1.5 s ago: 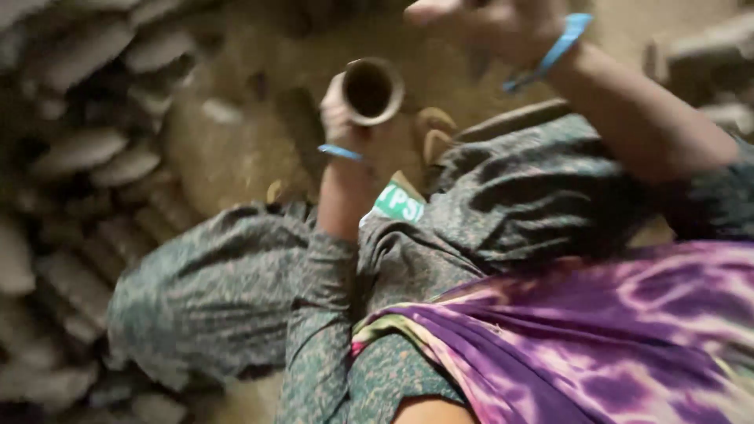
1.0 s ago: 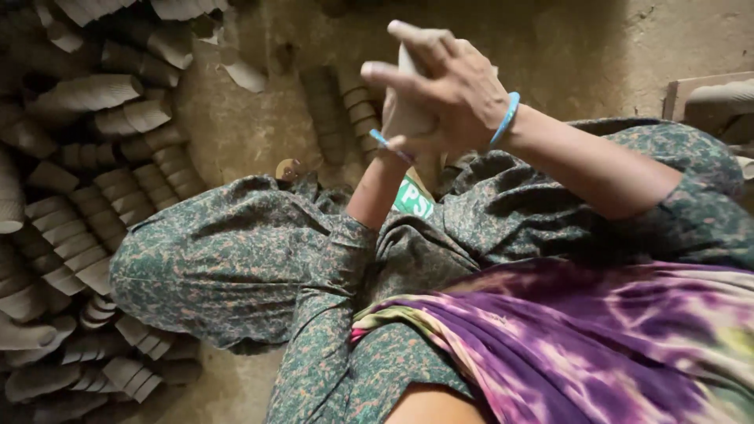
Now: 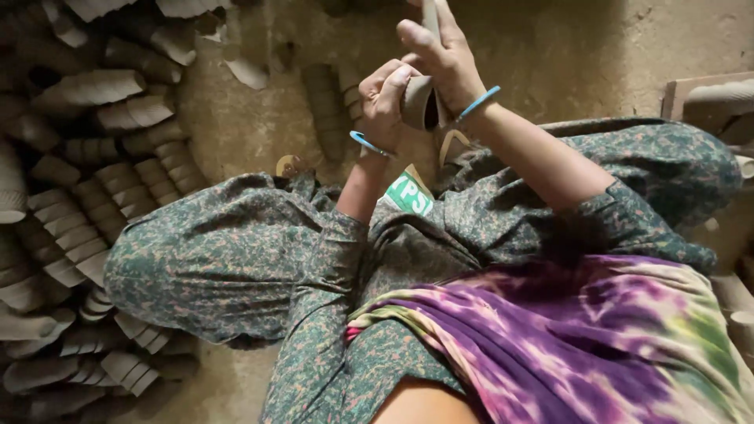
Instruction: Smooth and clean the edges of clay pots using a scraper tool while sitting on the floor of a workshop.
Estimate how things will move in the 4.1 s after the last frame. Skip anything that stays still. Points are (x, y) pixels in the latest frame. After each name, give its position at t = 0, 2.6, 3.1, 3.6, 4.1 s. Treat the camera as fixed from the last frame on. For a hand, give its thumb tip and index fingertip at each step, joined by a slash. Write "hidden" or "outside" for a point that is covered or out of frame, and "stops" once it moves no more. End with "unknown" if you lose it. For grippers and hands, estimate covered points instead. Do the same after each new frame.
flat sandpaper scraper: (432, 41) hidden outside (438, 109) (431, 42)
small clay cup: hidden hidden (397, 82) (405, 112) (419, 104)
left hand: (403, 70)/(418, 84) (405, 100)/(386, 70) (396, 81)/(384, 66) (420, 77)/(429, 58) (402, 80)/(418, 86)
right hand: (404, 37)/(406, 9) outside outside (392, 159)/(370, 100) (405, 27)/outside

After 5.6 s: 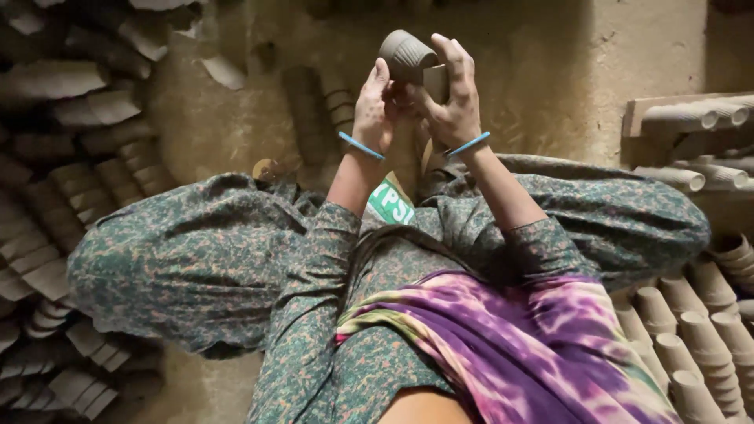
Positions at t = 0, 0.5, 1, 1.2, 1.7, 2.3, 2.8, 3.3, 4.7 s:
flat sandpaper scraper: (436, 85) (562, 37) outside outside outside (696, 5) (647, 85) (660, 89) (638, 101)
small clay cup: (406, 55) outside hidden hidden hidden hidden hidden hidden hidden
small clay cup: hidden hidden hidden hidden hidden hidden (330, 113) (316, 123) (303, 111)
dark stack of nested clay cups: (307, 115) (307, 115) (307, 115) (307, 115) (307, 115) (307, 115) (336, 157) (324, 161) (303, 133)
left hand: (377, 61)/(403, 60) (415, 51)/(438, 49) (398, 45)/(421, 60) (396, 42)/(418, 56) (336, 59)/(351, 67) (340, 81)/(320, 66) (348, 120)/(328, 109) (334, 138)/(311, 130) (289, 118)/(294, 104)
right hand: (412, 92)/(438, 42) outside outside outside outside (659, 5)/(659, 1) (600, 110)/(626, 29) (606, 112)/(636, 40) (581, 123)/(608, 47)

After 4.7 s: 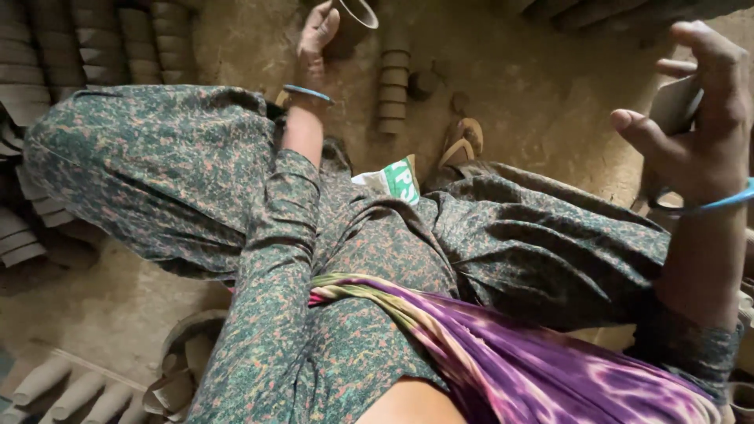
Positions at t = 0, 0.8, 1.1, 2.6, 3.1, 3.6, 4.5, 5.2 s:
flat sandpaper scraper: (674, 112) (480, 75) (447, 128) hidden hidden (666, 74) (460, 108) hidden
small clay cup: (351, 14) (448, 102) (446, 87) hidden hidden hidden hidden hidden
dark stack of nested clay cups: (338, 45) (326, 19) stops
small clay cup: (391, 126) (391, 126) (391, 126) (391, 126) (391, 126) (371, 139) (385, 102) (388, 99)
left hand: (336, 14)/(344, 4) (449, 73)/(458, 91) (431, 46)/(447, 72) (391, 134)/(345, 104) (383, 138)/(347, 111) (375, 139)/(376, 145) (391, 69)/(412, 70) (405, 79)/(416, 75)
right hand: (613, 119)/(672, 50) (452, 56)/(466, 13) (495, 51)/(448, 40) unknown

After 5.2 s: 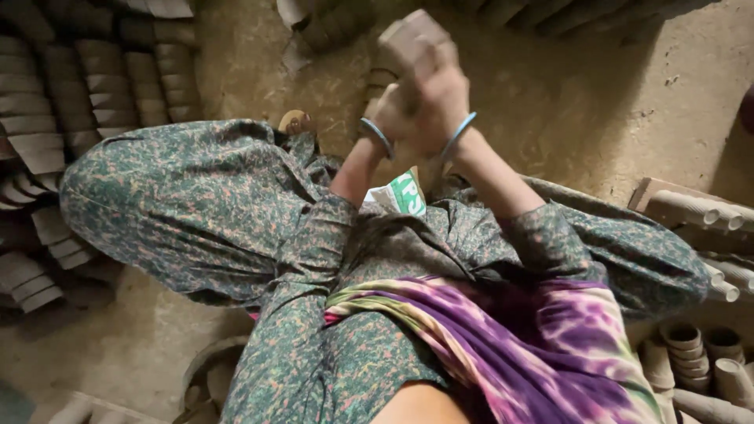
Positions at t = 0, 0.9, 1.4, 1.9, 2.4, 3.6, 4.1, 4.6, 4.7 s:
flat sandpaper scraper: hidden hidden (438, 100) (438, 107) (481, 118) (498, 106) (489, 116) (468, 66) (481, 116)
small clay cup: (410, 104) (416, 92) (418, 102) (376, 48) (342, 94) (337, 102) stops
small clay cup: hidden hidden hidden (375, 133) (375, 133) (426, 114) (420, 124) (439, 123) (429, 125)
left hand: (420, 84)/(431, 80) (406, 73)/(420, 59) (402, 60)/(411, 74) (377, 38)/(364, 31) (357, 95)/(353, 76) (435, 72)/(449, 81) (435, 83)/(441, 88) (441, 94)/(450, 91) (431, 94)/(451, 81)
right hand: (398, 82)/(411, 35) (399, 91)/(422, 24) (440, 20)/(421, 21) (441, 41)/(429, 37) (494, 53)/(495, 39) (413, 148)/(407, 92) (400, 163)/(393, 106) (456, 47)/(473, 14) (427, 74)/(433, 42)

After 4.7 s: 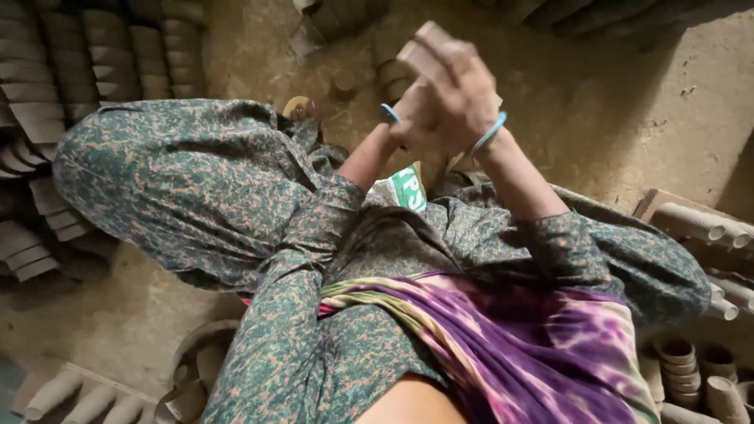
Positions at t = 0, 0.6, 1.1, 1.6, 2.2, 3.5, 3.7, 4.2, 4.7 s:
flat sandpaper scraper: (489, 106) (437, 123) (484, 114) (490, 120) (497, 118) (472, 86) (468, 81) (459, 129) (495, 117)
small clay cup: (436, 112) (452, 76) (340, 69) (341, 80) (338, 85) (338, 85) (338, 85) (338, 85) hidden
small clay cup: hidden hidden (410, 107) (410, 107) (401, 89) (433, 106) (440, 111) (464, 87) (366, 50)
left hand: (438, 83)/(459, 71) (441, 51)/(440, 54) (362, 73)/(350, 55) (358, 81)/(347, 59) (423, 96)/(410, 76) (458, 89)/(467, 89) (456, 85)/(460, 91) (462, 64)/(459, 64) (387, 19)/(383, 29)
right hand: (436, 62)/(442, 28) (492, 42)/(443, 48) (517, 40)/(500, 33) (528, 51)/(513, 41) (540, 51)/(521, 39) (413, 152)/(421, 91) (439, 76)/(465, 36) (508, 63)/(450, 61) (550, 60)/(501, 50)

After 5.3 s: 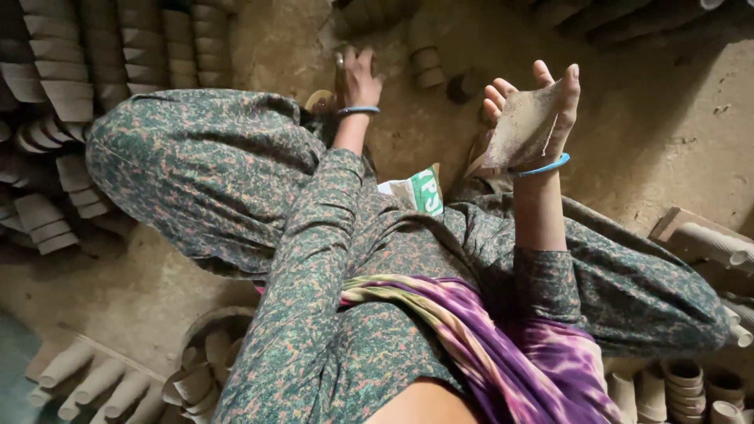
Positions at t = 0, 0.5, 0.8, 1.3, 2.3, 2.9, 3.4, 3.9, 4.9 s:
flat sandpaper scraper: (521, 130) (526, 131) (524, 132) (508, 128) (517, 121) (494, 121) (477, 134) (475, 91) (476, 63)
small clay cup: (357, 61) (367, 74) stops
small clay cup: (430, 78) (430, 78) (428, 61) (485, 89) hidden (507, 102) (468, 61) (474, 92) hidden
left hand: (380, 74)/(372, 56) (413, 67)/(400, 38) (440, 76)/(396, 52) (455, 71)/(473, 69) (493, 113)/(490, 87) (477, 68)/(482, 83) (449, 38)/(445, 44) (458, 44)/(467, 58) (476, 75)/(476, 85)
right hand: (581, 73)/(539, 62) (589, 76)/(546, 65) (589, 82)/(546, 66) (541, 67)/(556, 61) (473, 74)/(497, 40) (544, 70)/(488, 53) (513, 75)/(498, 55) (445, 85)/(511, 29) (451, 64)/(510, 6)

